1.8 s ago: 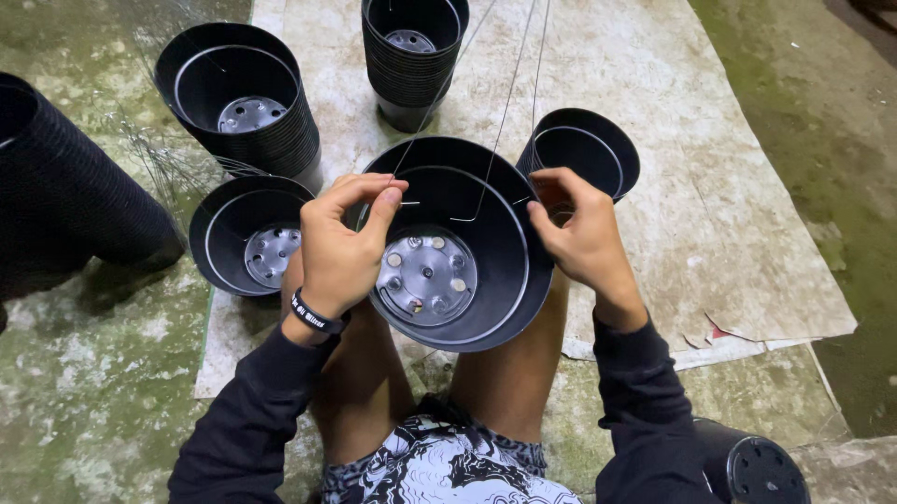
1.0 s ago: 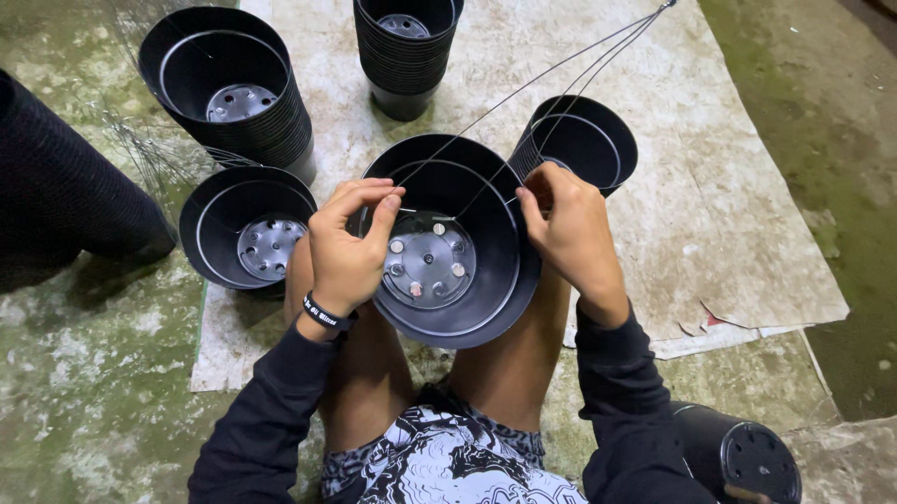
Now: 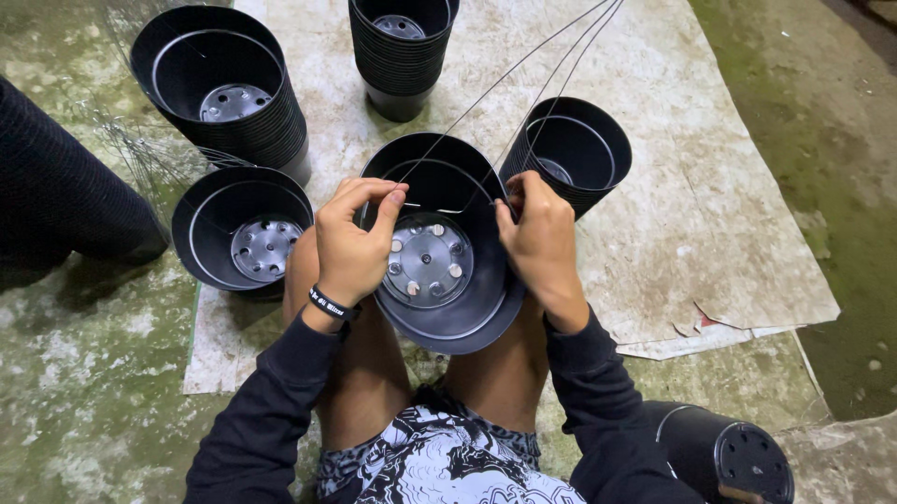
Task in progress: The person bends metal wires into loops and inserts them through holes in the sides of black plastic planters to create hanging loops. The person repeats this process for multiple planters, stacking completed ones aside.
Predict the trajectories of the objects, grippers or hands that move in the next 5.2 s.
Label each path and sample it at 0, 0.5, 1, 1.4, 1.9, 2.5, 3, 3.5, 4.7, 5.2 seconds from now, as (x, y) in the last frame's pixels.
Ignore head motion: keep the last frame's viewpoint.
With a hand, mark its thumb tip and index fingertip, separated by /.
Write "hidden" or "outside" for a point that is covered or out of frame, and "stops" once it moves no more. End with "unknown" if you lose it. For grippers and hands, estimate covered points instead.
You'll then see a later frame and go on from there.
black plastic planter: (442, 244) (443, 238) (443, 229) (427, 209) (436, 231) (440, 237) (440, 237) (437, 235) (447, 230) (437, 235)
three-strand wire hanger: (521, 91) (529, 94) (493, 52) (401, 71) (426, 111) (433, 113) (429, 114) (427, 114) (378, 124) (377, 140)
left hand: (399, 193)/(399, 188) (391, 188)/(393, 181) (350, 153)/(347, 143) (349, 152)/(347, 149) (399, 185)/(397, 182) (403, 194)/(401, 190) (400, 199)/(399, 193) (400, 197)/(397, 192) (410, 239)/(407, 217) (427, 258)/(417, 248)
right hand: (497, 200)/(511, 188) (508, 182)/(519, 169) (333, 293)/(364, 256) (414, 251)/(421, 234) (481, 252)/(483, 235) (486, 253)/(489, 236) (485, 252)/(489, 234) (483, 251)/(485, 233) (496, 255)/(492, 238) (439, 273)/(442, 255)

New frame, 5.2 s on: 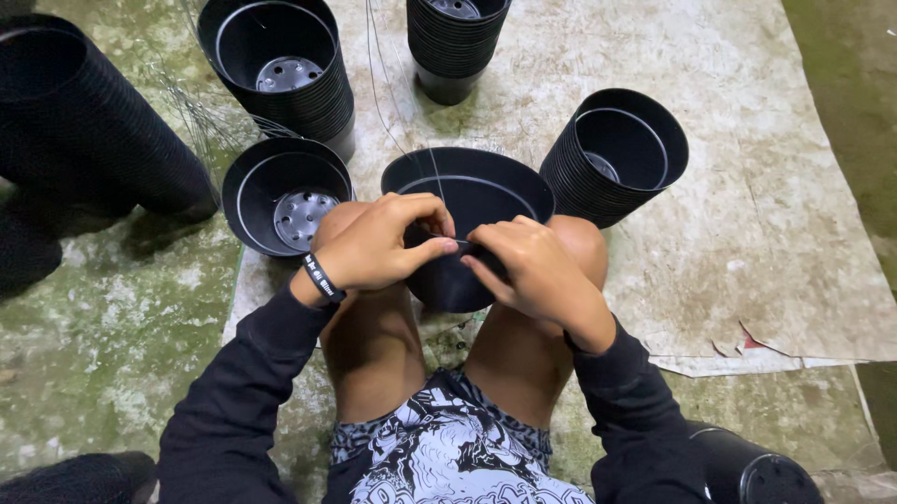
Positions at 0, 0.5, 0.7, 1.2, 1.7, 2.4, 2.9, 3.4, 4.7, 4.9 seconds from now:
black plastic planter: (467, 224) (466, 226) (466, 225) (468, 227) (466, 224) (458, 225) (455, 225) (457, 225) (473, 229) (488, 190)
three-strand wire hanger: (413, 119) (408, 125) (405, 125) (405, 126) (403, 122) (437, 113) (446, 110) (448, 113) (428, 117) (438, 78)
left hand: (453, 248)/(444, 236) (450, 251)/(428, 242) (447, 253)/(439, 246) (452, 254)/(443, 247) (461, 257)/(453, 247) (456, 268)/(457, 256) (458, 261)/(453, 257) (455, 281)/(467, 263) (467, 244)/(455, 240) (463, 194)/(449, 189)
right hand: (465, 264)/(469, 245) (468, 266)/(478, 253) (465, 266)/(474, 253) (468, 265)/(474, 251) (466, 235)/(467, 212) (469, 224)/(468, 213) (464, 222)/(468, 219) (462, 217)/(469, 213) (515, 272)/(519, 259) (504, 237)/(509, 225)

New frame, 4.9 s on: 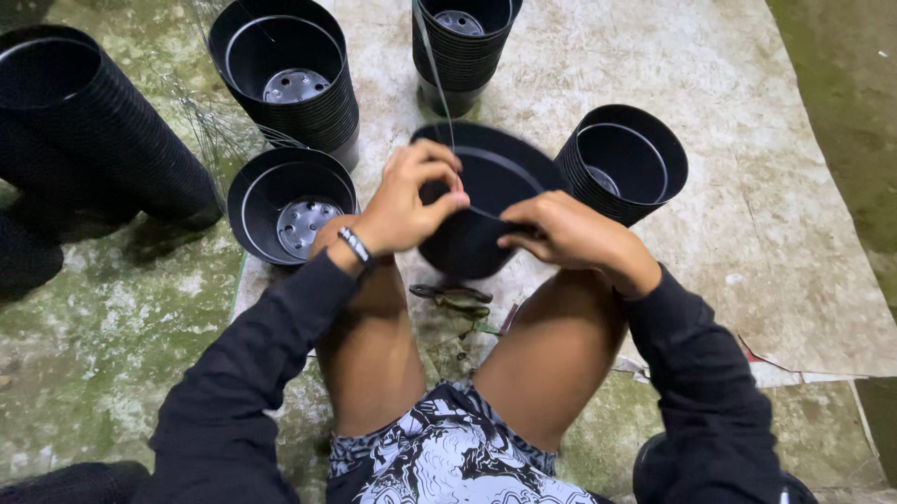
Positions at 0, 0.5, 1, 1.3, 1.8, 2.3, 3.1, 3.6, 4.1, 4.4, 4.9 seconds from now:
black plastic planter: (488, 199) (526, 86) (521, 93) (514, 89) (501, 185) (522, 177) (466, 234) (469, 233) stops
three-strand wire hanger: (440, 87) (458, 48) (468, 74) (463, 73) (448, 61) (456, 55) (510, 125) (536, 127) (541, 120) (546, 121) (522, 114)
left hand: (463, 202)/(449, 197) (463, 126)/(459, 140) (458, 138)/(450, 143) (454, 140)/(447, 151) (413, 137)/(411, 158) (428, 153)/(426, 159) (491, 246)/(484, 228) (488, 237)/(486, 230) (489, 233)/(487, 222) (495, 237)/(489, 232) (489, 245)/(499, 237)
right hand: (503, 246)/(509, 233) (502, 169)/(499, 166) (486, 179)/(491, 181) (483, 177)/(488, 179) (574, 116)/(564, 133) (614, 86)/(593, 98) (491, 212)/(493, 212) (502, 209)/(496, 210) (505, 205)/(502, 208) (511, 215)/(506, 212) (496, 208)/(499, 215)

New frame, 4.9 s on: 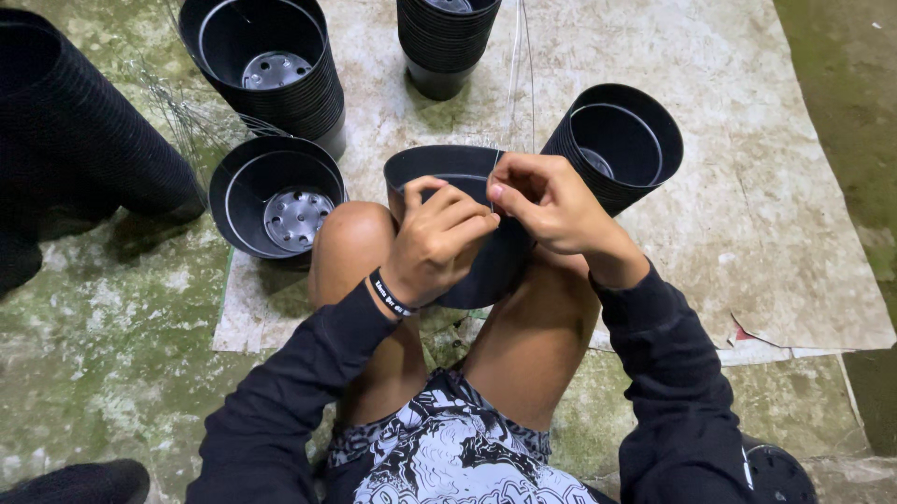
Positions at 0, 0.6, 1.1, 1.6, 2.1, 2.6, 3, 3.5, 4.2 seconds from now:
black plastic planter: (467, 225) (466, 229) (466, 230) (486, 144) (515, 84) (505, 78) (509, 79) (449, 154) (460, 235)
three-strand wire hanger: (516, 91) (530, 100) (515, 104) (486, 76) (499, 53) (489, 40) (483, 48) (421, 95) hidden
left hand: (484, 232)/(494, 223) (481, 228)/(486, 214) (485, 229)/(482, 221) (476, 130)/(467, 127) (452, 95)/(434, 81) (440, 117)/(434, 119) (444, 112)/(434, 119) (391, 131)/(386, 115) (378, 52)/(428, 73)
right hand: (490, 193)/(493, 200) (495, 199)/(498, 201) (525, 257)/(525, 229) (506, 184)/(512, 168) (478, 154)/(486, 152) (468, 154)/(471, 158) (460, 153)/(461, 154) (481, 232)/(450, 195) (495, 286)/(477, 268)

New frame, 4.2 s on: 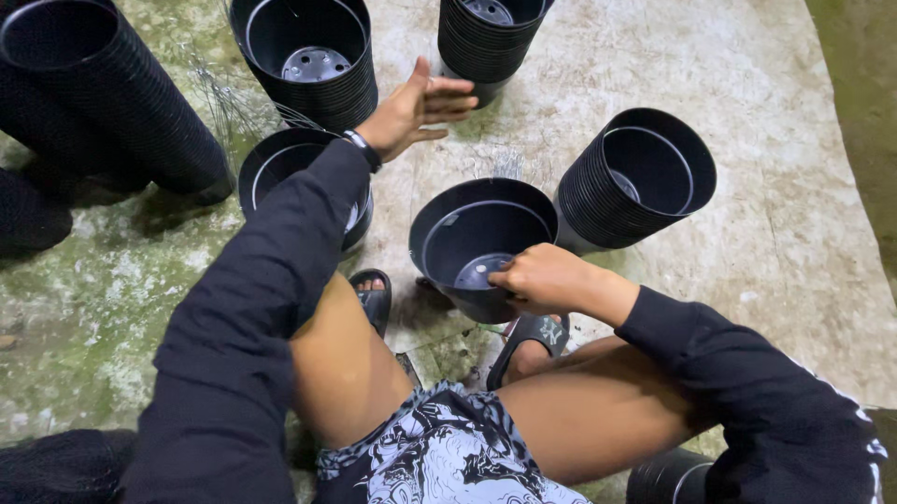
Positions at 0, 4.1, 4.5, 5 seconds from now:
black plastic planter: (484, 249) (311, 188) stops
left hand: (425, 61)/(469, 85) (323, 127)/(316, 106) (462, 181)/(468, 168) (452, 185)/(454, 177)
right hand: (515, 304)/(498, 284) (469, 216)/(471, 201) (469, 225)/(476, 211) (472, 218)/(478, 205)

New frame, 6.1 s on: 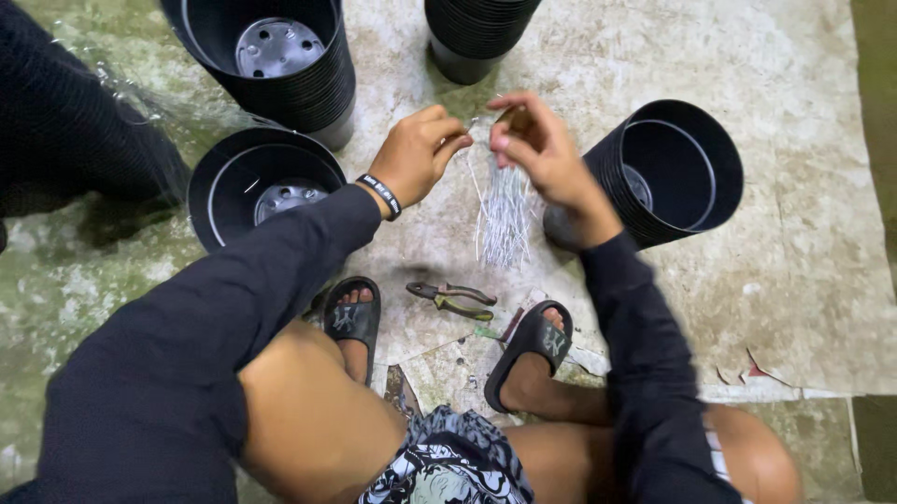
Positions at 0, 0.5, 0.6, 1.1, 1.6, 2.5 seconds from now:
three-strand wire hanger: (479, 126) (552, 143) (556, 169) (514, 206) (483, 195) (483, 191)
left hand: (469, 142)/(462, 138) (540, 117)/(541, 125) (553, 138)/(559, 149) (507, 165)/(510, 171) (430, 128)/(435, 135) (413, 109)/(412, 110)
right hand: (496, 141)/(491, 107) (577, 177)/(580, 170) (567, 201)/(563, 188) (539, 239)/(538, 233) (543, 266)/(547, 258) (570, 254)/(567, 269)

